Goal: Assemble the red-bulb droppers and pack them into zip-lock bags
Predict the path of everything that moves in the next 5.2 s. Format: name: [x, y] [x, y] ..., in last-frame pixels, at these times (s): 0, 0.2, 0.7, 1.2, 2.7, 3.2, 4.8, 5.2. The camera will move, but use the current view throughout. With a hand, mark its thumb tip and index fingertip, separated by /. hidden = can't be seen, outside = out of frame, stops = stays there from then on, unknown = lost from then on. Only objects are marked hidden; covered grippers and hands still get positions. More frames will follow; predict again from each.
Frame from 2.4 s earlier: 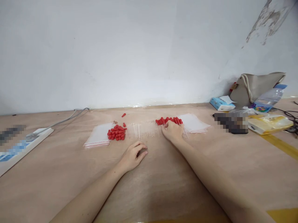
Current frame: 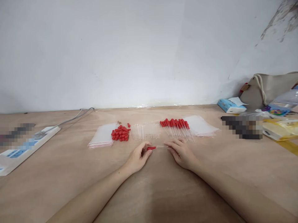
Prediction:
red rubber bulb: [151, 148] [151, 148] [150, 149] [152, 156] [174, 122] [170, 122] hidden hidden
clear glass dropper tube: [162, 146] [161, 147] [160, 149] [160, 155] [176, 128] [171, 128] hidden hidden
red rubber bulb: [129, 125] [129, 125] [129, 125] [129, 125] [129, 125] [129, 125] hidden [136, 124]
left hand: [151, 150]/[152, 148] [151, 151]/[152, 148] [152, 152]/[153, 149] [155, 157]/[158, 159] [152, 154]/[155, 153] [152, 154]/[156, 153] [133, 123]/[128, 123] [138, 126]/[138, 125]
right hand: [170, 148]/[164, 144] [169, 149]/[163, 148] [167, 153]/[161, 151] [167, 152]/[161, 155] [175, 124]/[175, 125] [168, 126]/[170, 127] [167, 151]/[169, 150] [168, 147]/[169, 149]

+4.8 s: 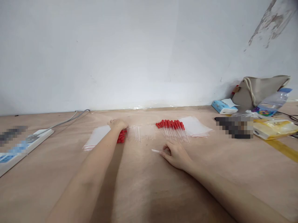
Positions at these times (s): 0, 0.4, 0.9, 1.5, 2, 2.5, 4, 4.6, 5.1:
red rubber bulb: hidden [132, 126] [147, 151] [148, 154] [149, 156] [148, 152] hidden hidden hidden
clear glass dropper tube: hidden hidden hidden hidden hidden hidden hidden [154, 131] [158, 143]
left hand: [129, 125]/[124, 125] [135, 128]/[134, 127] [150, 152]/[152, 151] [151, 156]/[153, 156] [152, 157]/[152, 159] [149, 154]/[151, 149] [148, 154]/[150, 152] [141, 146]/[140, 147] [121, 129]/[125, 132]
right hand: [163, 152]/[165, 151] [164, 148]/[165, 150] [163, 153]/[158, 152] [163, 154]/[157, 153] [161, 155]/[158, 156] [160, 155]/[161, 156] [155, 130]/[159, 133] [156, 131]/[157, 133] [166, 148]/[161, 144]

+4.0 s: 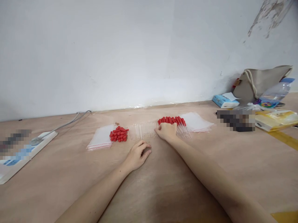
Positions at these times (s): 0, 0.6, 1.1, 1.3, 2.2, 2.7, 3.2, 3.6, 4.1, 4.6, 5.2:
red rubber bulb: hidden hidden hidden [125, 130] [124, 120] [149, 143] [151, 147] [149, 151] [150, 153] [150, 149] [159, 120]
clear glass dropper tube: hidden [155, 128] [160, 140] [159, 140] [160, 143] [160, 142] [159, 145] [158, 149] [159, 152] [158, 150] [161, 126]
left hand: [150, 151]/[152, 149] [143, 143]/[143, 144] [123, 128]/[127, 130] [123, 129]/[127, 131] [124, 123]/[127, 120] [152, 146]/[147, 146] [153, 150]/[153, 145] [154, 151]/[157, 152] [155, 154]/[157, 155] [151, 150]/[154, 145] [150, 151]/[152, 145]
right hand: [157, 128]/[161, 130] [157, 128]/[159, 130] [168, 144]/[163, 140] [167, 145]/[161, 140] [168, 144]/[163, 144] [167, 145]/[163, 143] [165, 147]/[161, 147] [165, 148]/[161, 149] [165, 151]/[162, 153] [162, 149]/[163, 152] [160, 125]/[160, 124]

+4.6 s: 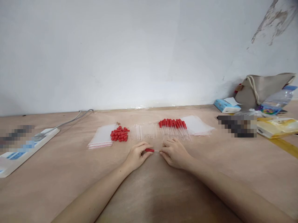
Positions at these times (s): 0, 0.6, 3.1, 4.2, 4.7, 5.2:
red rubber bulb: [149, 150] [159, 122] hidden hidden hidden hidden
clear glass dropper tube: [157, 151] [161, 128] hidden hidden hidden hidden
red rubber bulb: hidden hidden hidden [148, 145] [149, 150] [150, 153]
clear glass dropper tube: hidden hidden [164, 136] [158, 146] [158, 150] [158, 152]
right hand: [162, 151]/[163, 154] [160, 127]/[160, 126] [170, 140]/[166, 137] [165, 149]/[163, 149] [165, 150]/[162, 152] [165, 151]/[161, 152]

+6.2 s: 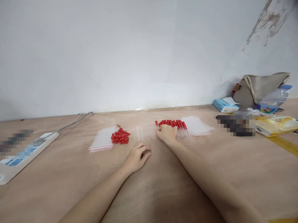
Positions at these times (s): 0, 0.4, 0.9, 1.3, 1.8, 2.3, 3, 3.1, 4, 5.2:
red rubber bulb: hidden hidden hidden hidden hidden [128, 130] [149, 149] [149, 150] [146, 148] [149, 157]
clear glass dropper tube: hidden hidden hidden [154, 132] [162, 145] [161, 148] [160, 148] [161, 149] [162, 146] [159, 154]
left hand: [150, 153]/[152, 152] [150, 153]/[152, 152] [150, 153]/[152, 152] [150, 153]/[152, 152] [126, 129]/[127, 130] [125, 129]/[126, 129] [149, 152]/[152, 149] [150, 152]/[153, 150] [148, 150]/[149, 147] [154, 158]/[154, 158]
right hand: [159, 128]/[161, 133] [160, 130]/[163, 134] [154, 132]/[157, 134] [156, 131]/[158, 134] [170, 148]/[168, 147] [170, 150]/[167, 150] [169, 150]/[166, 151] [168, 150]/[166, 151] [171, 146]/[167, 146] [166, 154]/[163, 155]

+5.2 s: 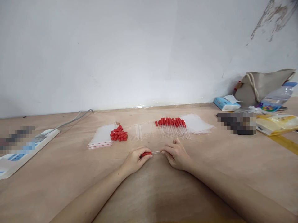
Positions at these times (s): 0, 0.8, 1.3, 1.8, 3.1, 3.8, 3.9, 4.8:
red rubber bulb: [147, 154] [160, 125] [160, 123] hidden hidden hidden hidden hidden
clear glass dropper tube: [157, 152] [166, 131] [162, 129] hidden hidden hidden hidden hidden
clear glass dropper tube: hidden hidden hidden [152, 129] [159, 143] [158, 147] [158, 147] [157, 151]
left hand: [152, 155]/[153, 155] [148, 151]/[149, 140] [148, 152]/[151, 145] [149, 152]/[151, 149] unknown
right hand: [164, 151]/[161, 153] [167, 133]/[168, 136] [161, 129]/[162, 133] [153, 130]/[156, 130] [171, 148]/[164, 146] [165, 149]/[165, 150] [164, 149]/[164, 150] [162, 151]/[163, 155]

